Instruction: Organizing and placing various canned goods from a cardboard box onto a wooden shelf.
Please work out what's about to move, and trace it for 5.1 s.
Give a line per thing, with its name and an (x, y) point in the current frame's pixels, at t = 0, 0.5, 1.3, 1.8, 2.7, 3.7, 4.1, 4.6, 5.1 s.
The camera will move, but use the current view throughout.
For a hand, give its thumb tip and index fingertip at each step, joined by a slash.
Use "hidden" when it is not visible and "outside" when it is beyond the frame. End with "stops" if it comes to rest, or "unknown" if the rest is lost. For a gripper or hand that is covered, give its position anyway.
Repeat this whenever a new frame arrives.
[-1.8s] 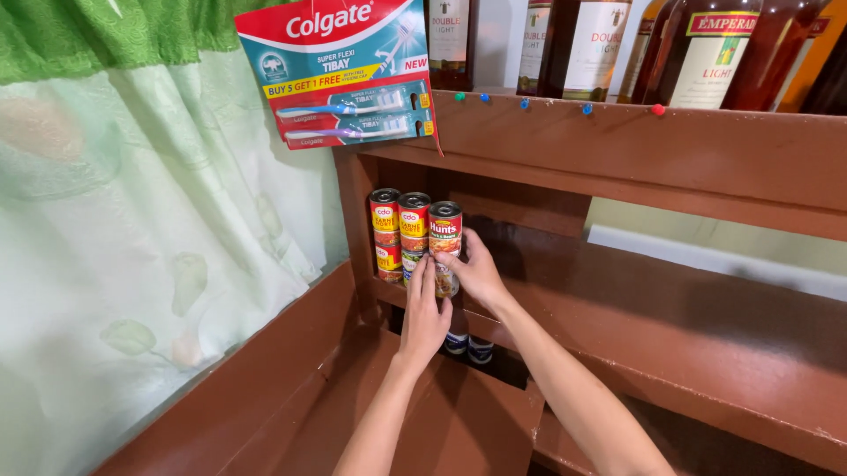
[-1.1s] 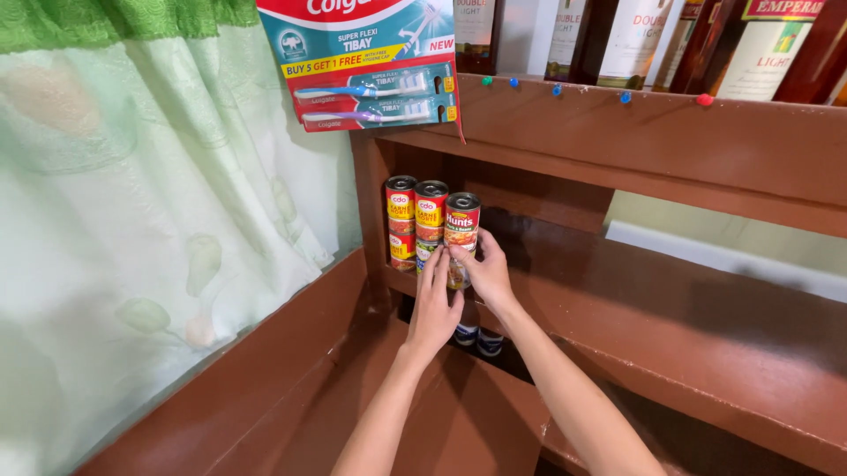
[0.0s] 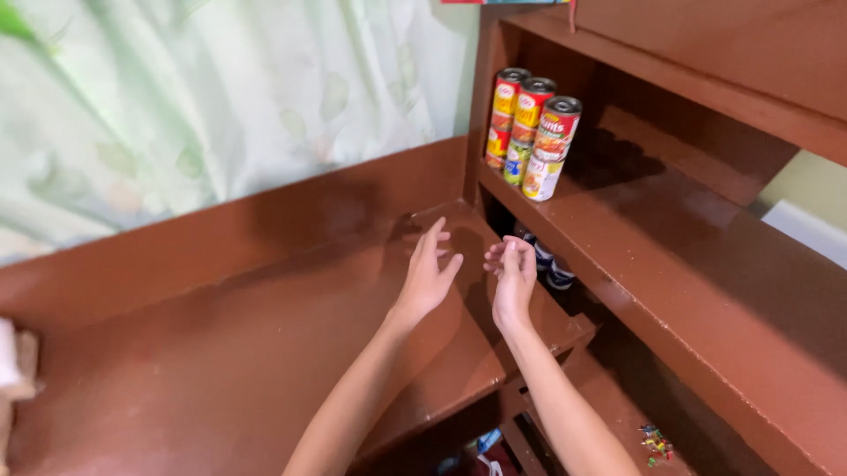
left hand: (459, 258)/(441, 219) (372, 342)/(358, 315) outside outside outside outside outside outside outside
right hand: (514, 243)/(504, 241) (421, 305)/(404, 311) outside outside outside outside outside outside outside

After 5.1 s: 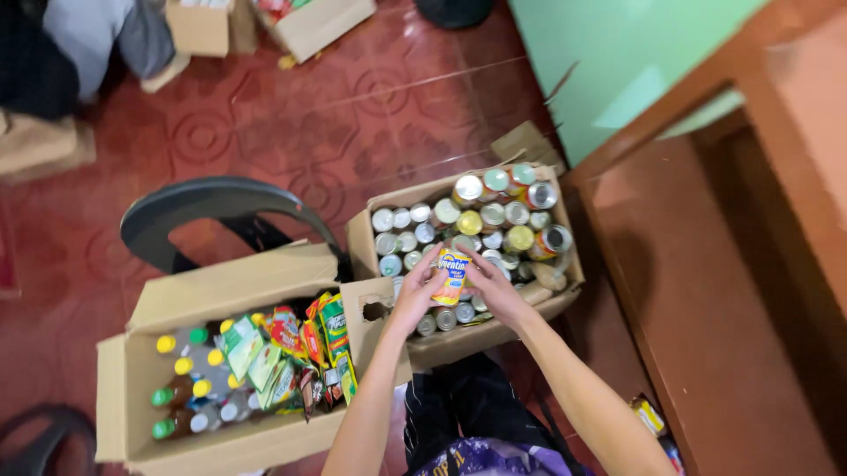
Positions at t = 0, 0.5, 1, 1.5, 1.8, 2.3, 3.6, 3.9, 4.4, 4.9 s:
yellow and blue Argentina can: (450, 276) (593, 314) outside outside outside outside outside outside outside outside
left hand: (446, 273)/(439, 245) (583, 313)/(588, 260) (752, 465)/(789, 413) outside outside outside outside outside outside outside
right hand: (467, 265)/(457, 248) (604, 307)/(589, 284) (789, 475)/(769, 435) outside outside outside outside outside outside outside

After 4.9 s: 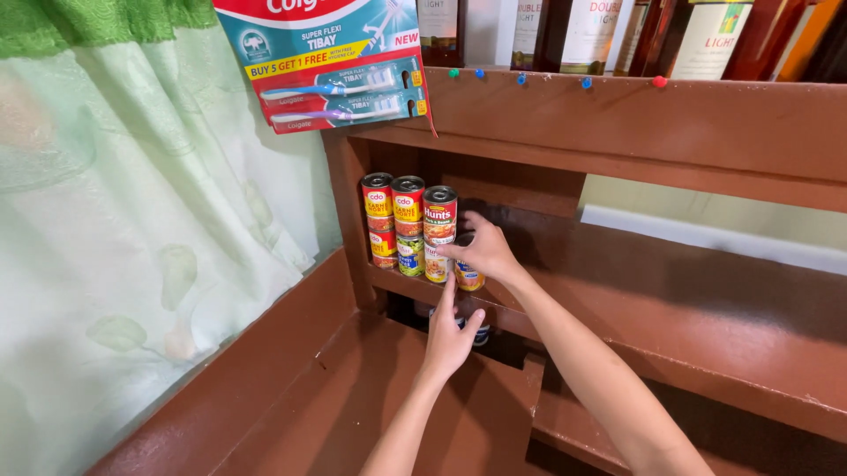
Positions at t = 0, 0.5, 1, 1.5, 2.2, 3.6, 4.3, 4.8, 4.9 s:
left hand: (482, 312)/(450, 271) (477, 312)/(447, 271) (469, 316)/(449, 279) (453, 347)/(454, 337) outside/(425, 438) unknown
right hand: (440, 252)/(466, 213) (439, 251)/(453, 232) (470, 276)/(500, 239) (466, 353)/(471, 328) (450, 456)/(438, 435) outside unknown

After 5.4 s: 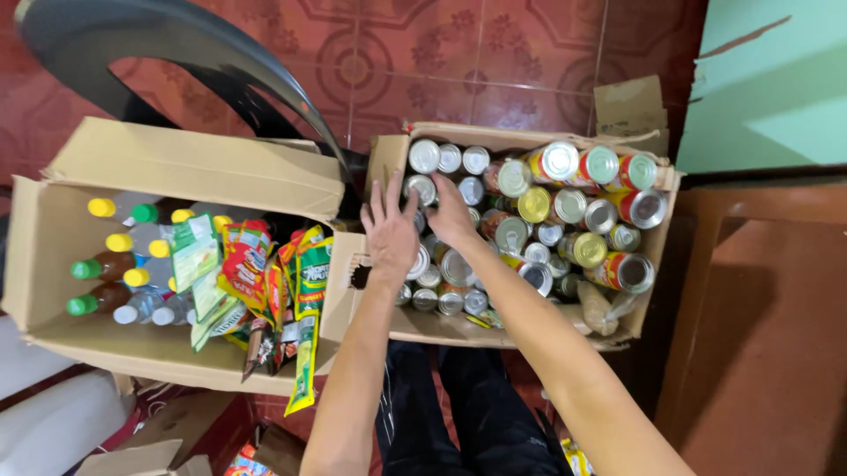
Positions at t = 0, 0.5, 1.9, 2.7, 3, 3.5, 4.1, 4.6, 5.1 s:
green 555 sardines can: (420, 190) (449, 197) hidden hidden hidden hidden hidden hidden hidden
left hand: (408, 223)/(412, 190) (407, 222)/(425, 188) outside outside outside outside outside outside outside
right hand: (427, 209)/(434, 171) (440, 216)/(446, 173) outside outside outside outside outside outside outside

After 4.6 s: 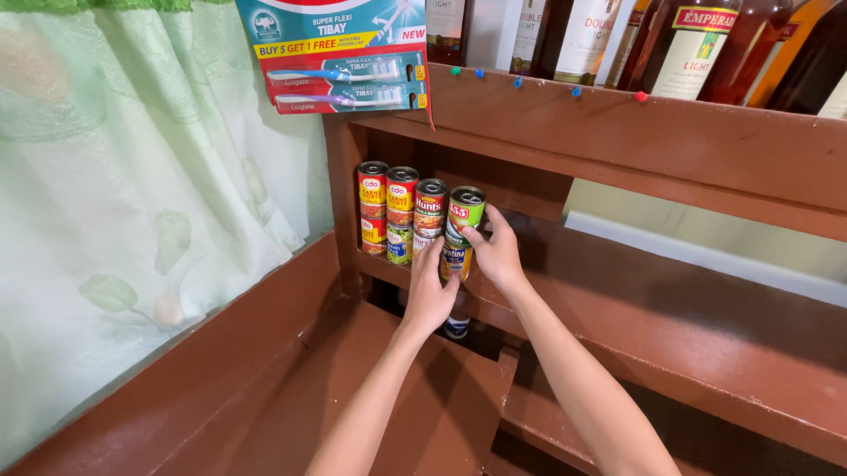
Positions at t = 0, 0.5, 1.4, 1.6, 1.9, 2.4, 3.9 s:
left hand: (457, 273)/(439, 237) (452, 277)/(443, 236) (461, 286)/(448, 241) (466, 289)/(448, 248) (469, 298)/(451, 259) (484, 400)/(460, 364) outside
right hand: (465, 228)/(476, 204) (464, 223)/(476, 200) (461, 253)/(475, 227) (469, 284)/(480, 256) (496, 329)/(497, 306) (535, 401)/(510, 390) outside

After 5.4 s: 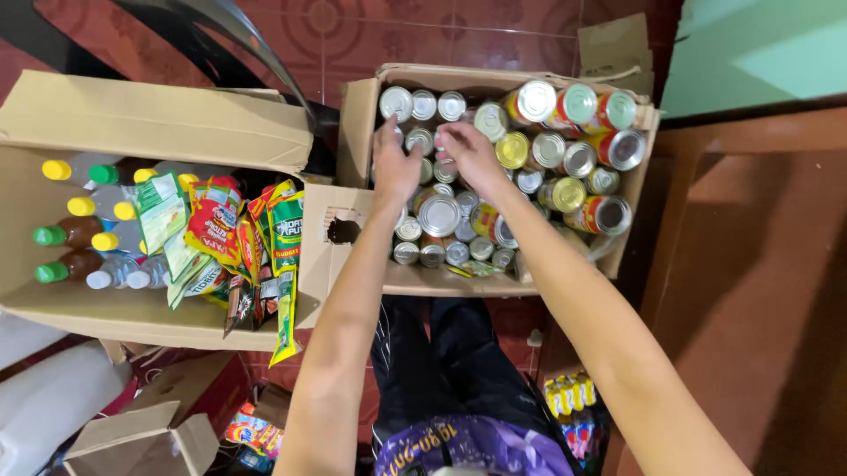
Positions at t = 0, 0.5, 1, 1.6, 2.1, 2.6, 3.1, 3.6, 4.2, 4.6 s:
red and yellow CDO can: (396, 104) (403, 106) (416, 117) (495, 182) (761, 408) outside outside outside outside outside
left hand: (418, 144)/(391, 114) (421, 158)/(386, 112) (419, 169)/(401, 127) (509, 226)/(473, 153) (714, 389)/(730, 345) outside outside outside outside outside
right hand: (444, 135)/(438, 129) (414, 143)/(416, 79) (416, 140)/(419, 94) (517, 176)/(527, 135) (754, 384)/(771, 337) outside outside outside outside outside

